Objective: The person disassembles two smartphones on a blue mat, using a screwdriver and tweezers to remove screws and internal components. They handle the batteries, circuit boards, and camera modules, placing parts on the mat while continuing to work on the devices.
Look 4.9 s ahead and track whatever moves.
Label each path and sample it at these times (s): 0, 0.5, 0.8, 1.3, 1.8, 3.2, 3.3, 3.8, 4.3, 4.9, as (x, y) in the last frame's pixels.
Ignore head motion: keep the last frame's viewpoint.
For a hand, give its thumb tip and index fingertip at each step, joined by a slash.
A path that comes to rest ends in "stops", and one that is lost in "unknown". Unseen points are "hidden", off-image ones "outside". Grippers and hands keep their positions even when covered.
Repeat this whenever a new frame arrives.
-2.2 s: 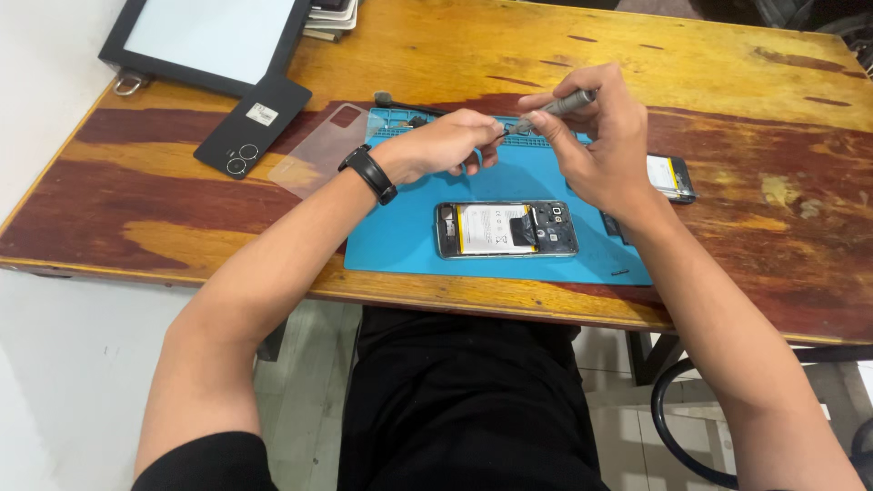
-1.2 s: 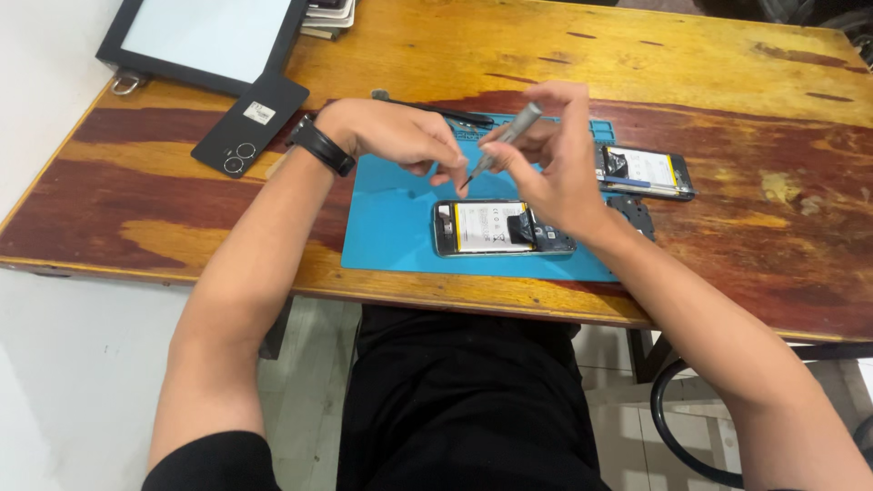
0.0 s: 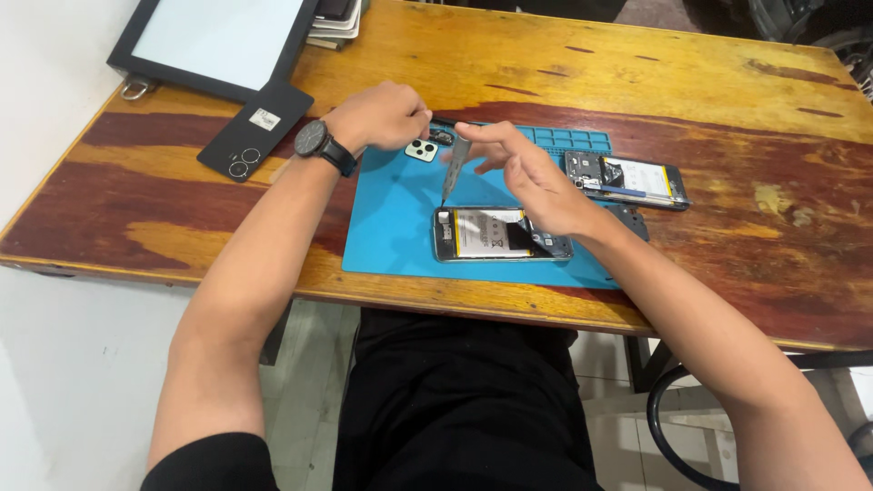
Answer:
gray precision screwdriver: (454, 164) (459, 164) (460, 165) (454, 169) (453, 167) (528, 106) (533, 102) stops
left hand: (425, 118)/(421, 133) (433, 138)/(432, 132) (441, 157)/(444, 145) (446, 152)/(444, 143) (445, 98)/(436, 103) (474, 107)/(467, 128) (476, 107)/(473, 130) stops
right hand: (515, 173)/(465, 134) (526, 168)/(471, 130) (531, 161)/(471, 129) (523, 183)/(464, 137) (504, 198)/(453, 143) (526, 108)/(564, 92) (531, 105)/(570, 90) stops

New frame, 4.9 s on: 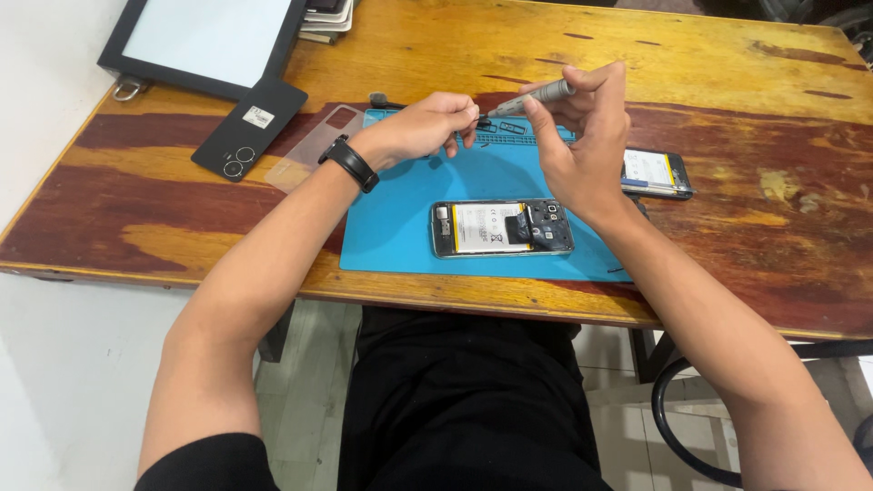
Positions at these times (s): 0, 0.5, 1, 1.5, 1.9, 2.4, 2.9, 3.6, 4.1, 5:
gray precision screwdriver: (531, 98) (530, 99) (473, 155) (456, 175) (450, 180) (450, 184) (451, 184) (463, 177) (457, 190) (464, 184)
opened smartphone with exposed battery: (501, 228) (501, 228) (501, 228) (501, 228) (501, 228) (501, 228) (501, 228) (511, 226) (506, 225) (519, 219)
left hand: (477, 109)/(474, 134) (484, 107)/(476, 136) (432, 215)/(434, 215) (426, 234)/(430, 230) (413, 228)/(422, 195) (423, 226)/(421, 190) (432, 200)/(437, 176) (468, 264)/(442, 227) (493, 260)/(442, 228) (486, 257)/(452, 235)
right hand: (531, 99)/(568, 83) (531, 98)/(569, 84) (478, 160)/(494, 112) (456, 188)/(457, 138) (453, 193)/(449, 146) (452, 209)/(447, 158) (453, 209)/(445, 163) (461, 200)/(458, 147) (460, 212)/(452, 159) (462, 206)/(456, 151)

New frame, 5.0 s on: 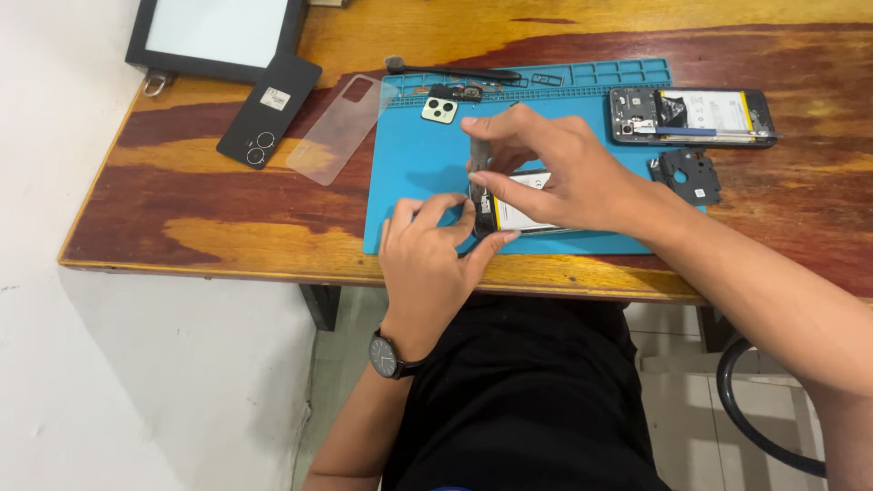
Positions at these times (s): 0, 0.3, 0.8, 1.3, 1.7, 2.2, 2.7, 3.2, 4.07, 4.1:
gray precision screwdriver: (479, 160) (479, 153) (479, 161) (473, 171) (471, 171) (474, 174) (472, 176) (488, 158) (525, 105) (522, 113)
left hand: (514, 236)/(476, 213) (506, 242)/(473, 210) (482, 245)/(467, 204) (476, 248)/(464, 212) (477, 246)/(464, 212) (470, 240)/(467, 210) (502, 260)/(463, 167) (503, 253)/(470, 174) (551, 274)/(491, 167) (556, 275)/(496, 167)
right hand: (480, 184)/(465, 123) (481, 178)/(466, 116) (477, 182)/(466, 130) (481, 207)/(458, 137) (486, 206)/(458, 137) (497, 208)/(474, 138) (495, 223)/(475, 151) (491, 181)/(481, 118) (513, 180)/(492, 161) (514, 186)/(495, 169)

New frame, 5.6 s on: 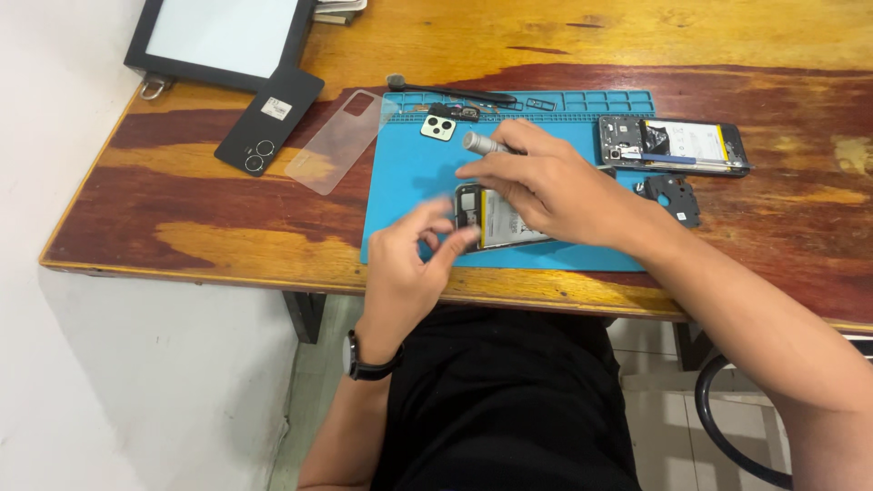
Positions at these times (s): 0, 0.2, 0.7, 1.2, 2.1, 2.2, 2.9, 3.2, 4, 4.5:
gray precision screwdriver: (494, 147) (493, 153) (481, 178) (459, 194) (505, 132) (512, 122) (573, 78) (569, 78) (570, 80) (592, 72)
left hand: (480, 238)/(448, 189) (497, 271)/(454, 183) (488, 255)/(455, 192) (488, 254)/(454, 189) (408, 185)/(413, 124) (436, 130)/(450, 94) (490, 128)/(481, 122) (482, 122)/(474, 112) (454, 42)/(448, 59) (498, 70)/(497, 97)
right hand: (486, 188)/(463, 171) (505, 184)/(459, 168) (474, 195)/(482, 148) (468, 207)/(448, 169) (458, 222)/(444, 173) (503, 136)/(518, 78) (559, 83)/(579, 25) (555, 84)/(574, 25) (557, 85)/(577, 26) (571, 78)/(627, 39)

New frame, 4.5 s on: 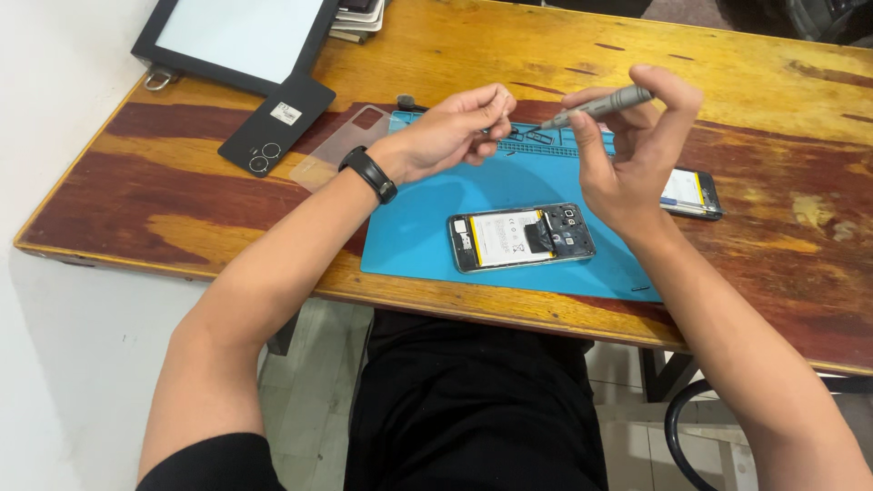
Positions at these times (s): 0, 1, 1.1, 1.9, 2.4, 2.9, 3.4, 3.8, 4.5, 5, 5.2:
gray precision screwdriver: (595, 108) (587, 112) (587, 111) (589, 111) (587, 112) (583, 111) (543, 140) (485, 196) (468, 213) (468, 224) (471, 220)
left hand: (505, 98)/(501, 122) (514, 102)/(522, 131) (512, 103)/(523, 131) (513, 105)/(510, 135) (511, 106)/(521, 135) (514, 107)/(523, 136) (491, 171)/(485, 197) (426, 259)/(457, 249) (428, 266)/(451, 252) (445, 107)/(450, 117) (451, 120)/(450, 114)
right hand: (574, 111)/(629, 82) (562, 120)/(618, 95) (561, 121)/(617, 94) (564, 118)/(623, 96) (561, 119)/(618, 98) (562, 117)/(617, 92) (523, 152)/(576, 100) (475, 218)/(495, 151) (465, 236)/(471, 179) (498, 244)/(468, 188) (530, 241)/(484, 196)

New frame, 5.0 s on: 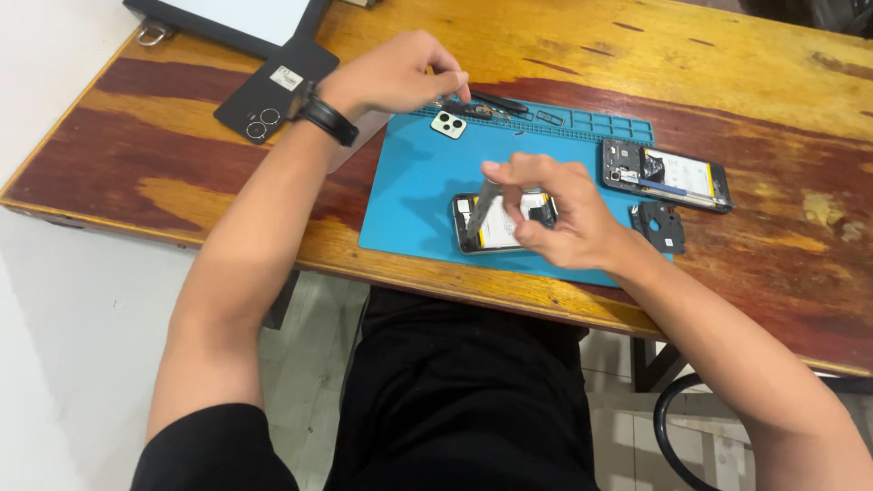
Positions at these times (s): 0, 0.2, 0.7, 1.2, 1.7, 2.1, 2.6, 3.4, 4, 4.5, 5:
gray precision screwdriver: (480, 209) (485, 204) (478, 219) (474, 224) (481, 229) (579, 136) (572, 131) (583, 106) (585, 110) (589, 109) (615, 83)
small black phone speaker module: (469, 109) (469, 109) (469, 109) (475, 117) (478, 115) (508, 127) (516, 120) (491, 138) (502, 140) (502, 140) hidden
left hand: (459, 86)/(463, 97) (464, 100)/(463, 94) (469, 112)/(459, 93) (468, 121)/(454, 109) (472, 112)/(470, 97) (504, 114)/(503, 108) (509, 107)/(515, 114) (491, 125)/(488, 119) (547, 123)/(541, 107) (540, 103)/(526, 95) (526, 107)/(527, 122)
right hand: (510, 231)/(482, 171) (546, 229)/(499, 180) (533, 271)/(491, 199) (475, 267)/(475, 220) (474, 243)/(482, 202) (549, 139)/(546, 119) (541, 129)/(540, 124) (562, 108)/(571, 104) (551, 108)/(542, 127) (570, 100)/(549, 100) (607, 75)/(653, 46)

